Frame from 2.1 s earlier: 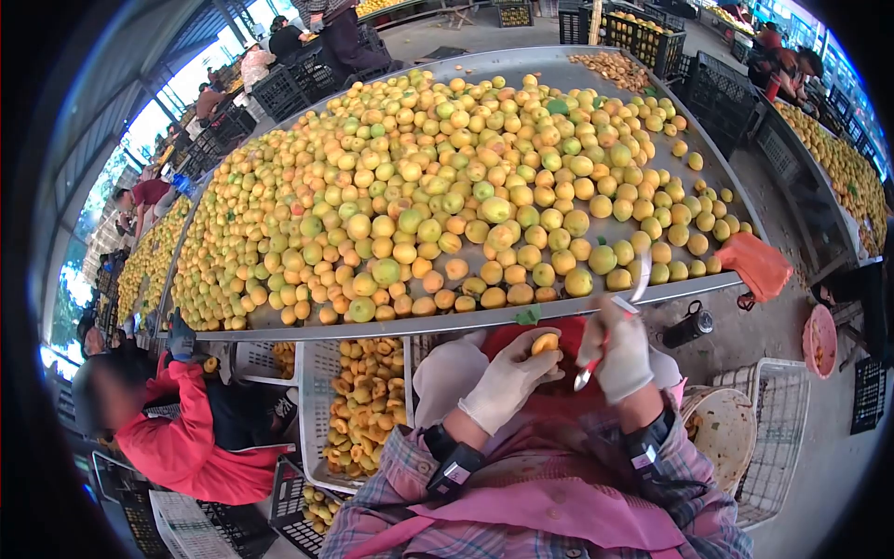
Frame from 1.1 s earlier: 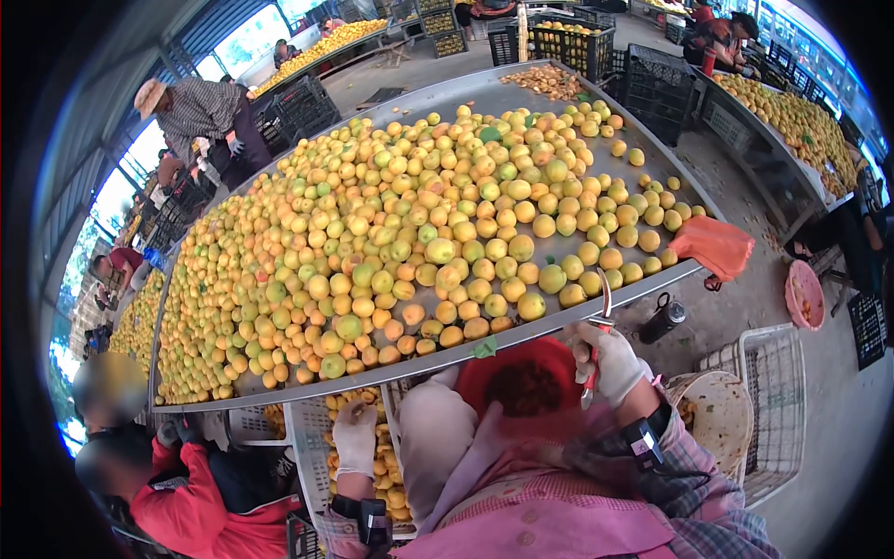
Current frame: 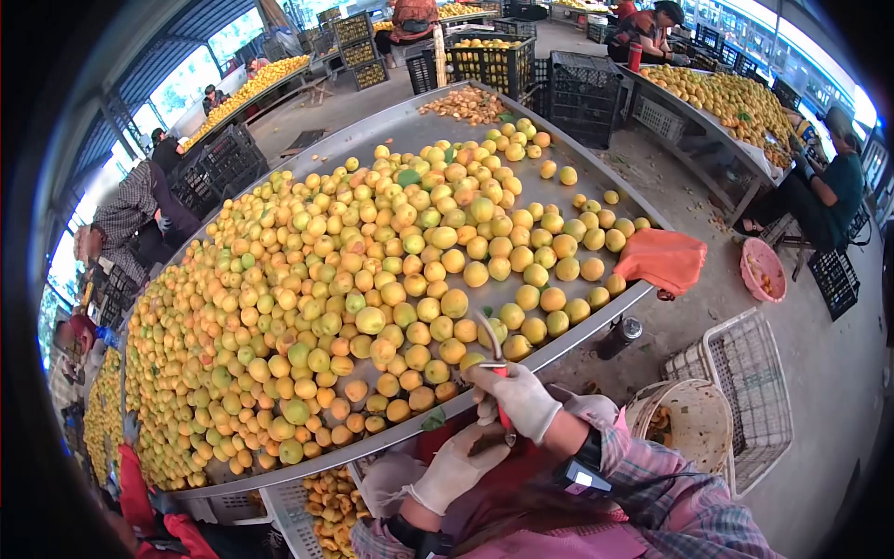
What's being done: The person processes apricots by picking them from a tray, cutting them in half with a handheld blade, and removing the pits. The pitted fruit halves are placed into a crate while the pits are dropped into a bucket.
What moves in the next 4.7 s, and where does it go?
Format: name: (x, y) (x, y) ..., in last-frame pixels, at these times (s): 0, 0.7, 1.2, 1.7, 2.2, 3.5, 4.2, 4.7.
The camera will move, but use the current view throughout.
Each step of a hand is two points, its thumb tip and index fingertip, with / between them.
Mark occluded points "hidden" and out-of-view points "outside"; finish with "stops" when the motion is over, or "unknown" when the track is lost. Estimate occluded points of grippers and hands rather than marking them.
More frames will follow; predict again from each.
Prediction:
red-handled curved knife: (497, 369) (421, 386) (378, 393) (377, 394) (335, 373) (347, 367) (344, 361) (336, 356)
left hand: (505, 448)/(503, 432) (449, 422)/(461, 419) (414, 429)/(420, 425) (410, 422)/(423, 428) (388, 392)/(389, 401) (394, 375)/(399, 375) (389, 371)/(394, 370) (377, 365)/(388, 370)
right hand: (470, 373)/(471, 389) (447, 372)/(439, 358) (451, 273)/(448, 254) (448, 276)/(450, 254) (450, 285)/(450, 285) (460, 241)/(472, 225) (447, 233)/(452, 227) (481, 206)/(486, 190)

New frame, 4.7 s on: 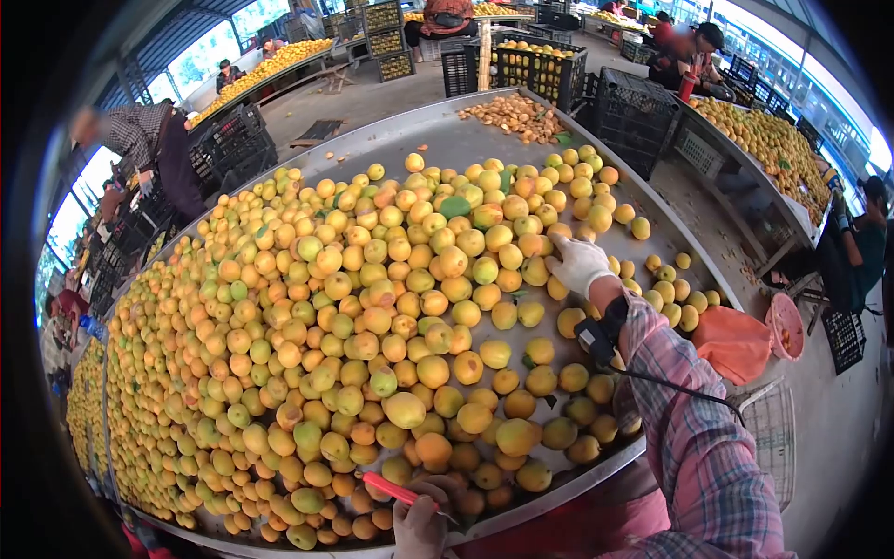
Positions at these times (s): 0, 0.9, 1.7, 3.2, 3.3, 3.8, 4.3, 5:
orange-yellow apricot: hidden hidden hidden (491, 270) (475, 316) hidden hidden hidden
orange-yellow apricot: hidden hidden hidden hidden hidden hidden (458, 227) (445, 331)
left hand: (431, 496)/(445, 498) (418, 491)/(435, 492) (420, 490)/(436, 491) (413, 491)/(433, 493) (411, 490)/(431, 492) (417, 490)/(435, 493) (418, 486)/(435, 491) (409, 486)/(431, 489)
right hand: (551, 261)/(555, 239) (541, 236)/(545, 226) (488, 298)/(487, 268) (477, 291)/(467, 255) (469, 336)/(452, 298) (492, 250)/(493, 240) (452, 239)/(462, 214) (452, 304)/(449, 283)

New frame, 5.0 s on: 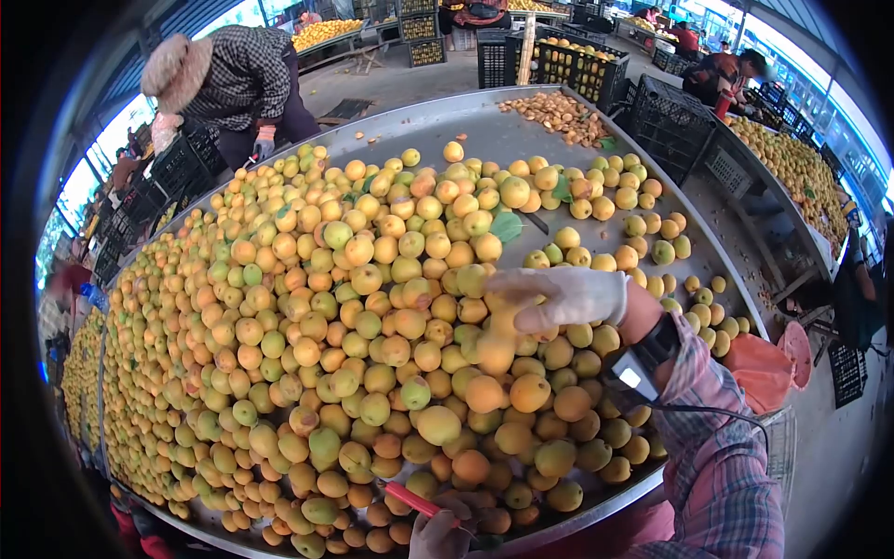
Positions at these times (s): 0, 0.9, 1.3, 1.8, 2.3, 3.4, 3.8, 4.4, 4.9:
red-handled curved knife: (394, 489) (392, 481) (394, 491) (401, 503) (411, 520) (508, 526) (474, 523) outside outside
large green leaf: (506, 226) (513, 244) (505, 304) (485, 429) (488, 467) (502, 443) stops
left hand: (446, 513)/(469, 514) (441, 499)/(465, 511) (434, 506)/(458, 513) (481, 522)/(482, 523) (480, 525)/(482, 518) outside outside outside outside
right hand: (511, 319)/(502, 292) (508, 236)/(517, 215) (492, 306)/(492, 250) (505, 456)/(487, 403) (530, 518)/(522, 484) (521, 541)/(521, 516) (488, 537)/(505, 513) outside outside

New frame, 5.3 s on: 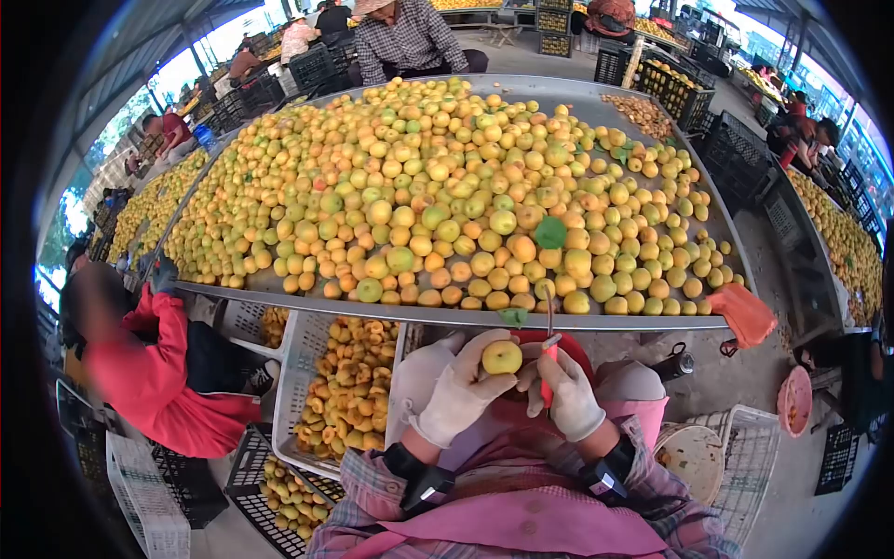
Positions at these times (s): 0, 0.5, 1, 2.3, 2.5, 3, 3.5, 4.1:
red-handled curved knife: (550, 345) (547, 365) (538, 376) (599, 335) (584, 355) (562, 378) (559, 377) (575, 374)
yellow-green apricot: (501, 358) (500, 370) (518, 383) (526, 355) (521, 358) (529, 359) (533, 362) (547, 355)
left hand: (514, 381)/(506, 334) (517, 386)/(519, 351) (516, 404)/(536, 367) (533, 374)/(534, 340) (529, 378)/(531, 335) (533, 377)/(541, 342) (545, 380)/(543, 346) (558, 375)/(558, 344)
right hand: (543, 353)/(522, 353) (539, 380)/(531, 352) (536, 385)/(533, 348) (600, 336)/(579, 360) (577, 361)/(575, 352) (553, 390)/(554, 348) (550, 387)/(561, 346) (562, 377)/(571, 332)

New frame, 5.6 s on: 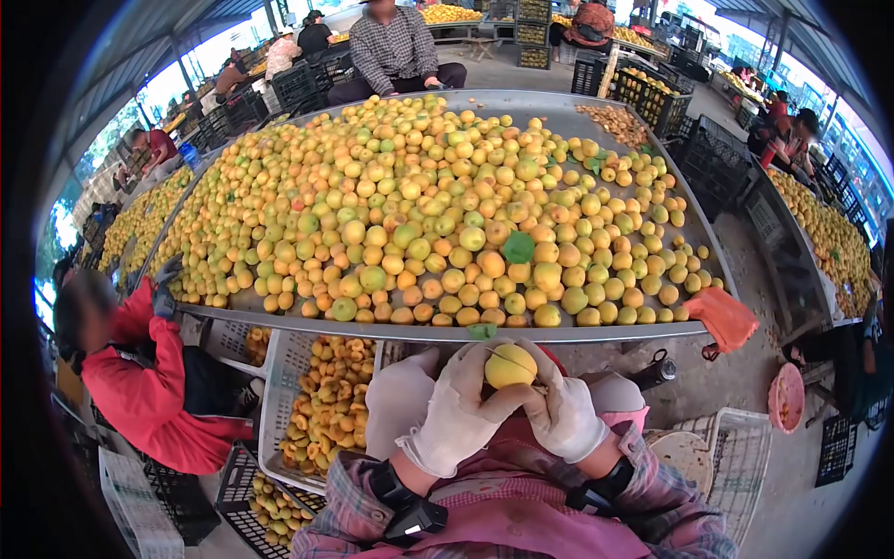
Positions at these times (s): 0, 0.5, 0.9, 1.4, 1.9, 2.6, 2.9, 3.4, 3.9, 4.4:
red-handled curved knife: (538, 383) (539, 381) (519, 377) (520, 402) (515, 427) (503, 405) (503, 407) (501, 400) (500, 396) (568, 368)
yellow-green apricot: (510, 368) (510, 366) (496, 366) (501, 392) (494, 419) (483, 388) (486, 388) (481, 384) (477, 384) (469, 382)
left hand: (526, 383)/(505, 346) (528, 389)/(501, 343) (526, 383)/(495, 352) (527, 404)/(506, 377) (514, 431)/(509, 409) (489, 389)/(489, 383) (492, 390)/(494, 385) (487, 391)/(485, 378) (485, 400)/(489, 369) (470, 388)/(475, 368)
right hand: (519, 391)/(535, 336) (520, 391)/(528, 342) (508, 392)/(520, 341) (508, 426)/(489, 364) (502, 453)/(477, 402) (491, 417)/(496, 371) (490, 412)/(497, 372) (489, 409)/(495, 376) (489, 408)/(485, 379) (560, 333)/(549, 335)

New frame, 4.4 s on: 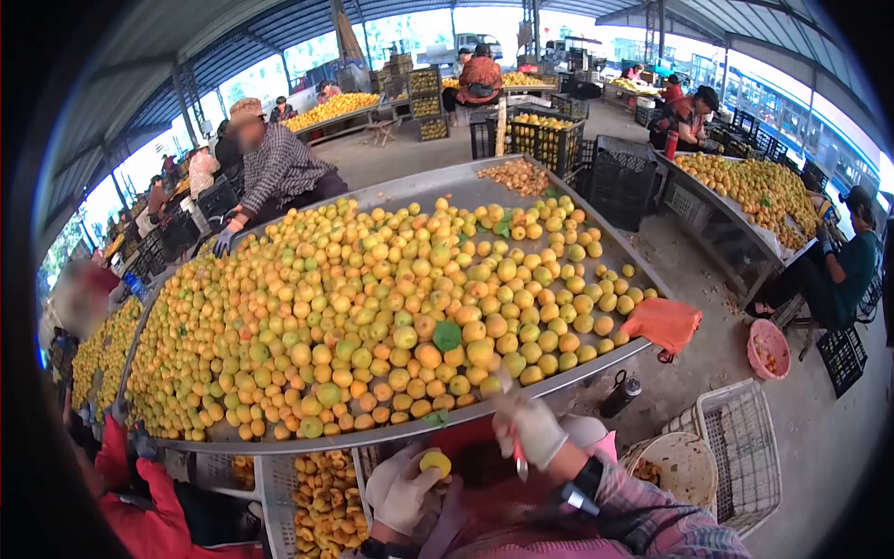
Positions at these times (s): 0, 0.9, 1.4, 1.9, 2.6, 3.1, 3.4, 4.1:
red-handled curved knife: (514, 430) (470, 416) (461, 452) (465, 437) (451, 423) (472, 413) (454, 426) (434, 458)
yellow-green apricot: (434, 465) (430, 482) (440, 495) (447, 498) (435, 500) (419, 472) stops
left hand: (435, 471)/(437, 452) (448, 506)/(443, 464) (452, 521)/(461, 478) (428, 481)/(457, 473) (429, 488)/(439, 492) (428, 487)/(421, 463) (430, 481)/(418, 464) (431, 485)/(407, 452)
right hand: (496, 405)/(489, 408) (446, 401)/(447, 409) (439, 448)/(434, 450) (425, 431)/(410, 429) (425, 422)/(413, 425) (458, 400)/(444, 409) (428, 426)/(426, 432) (416, 469)/(414, 455)

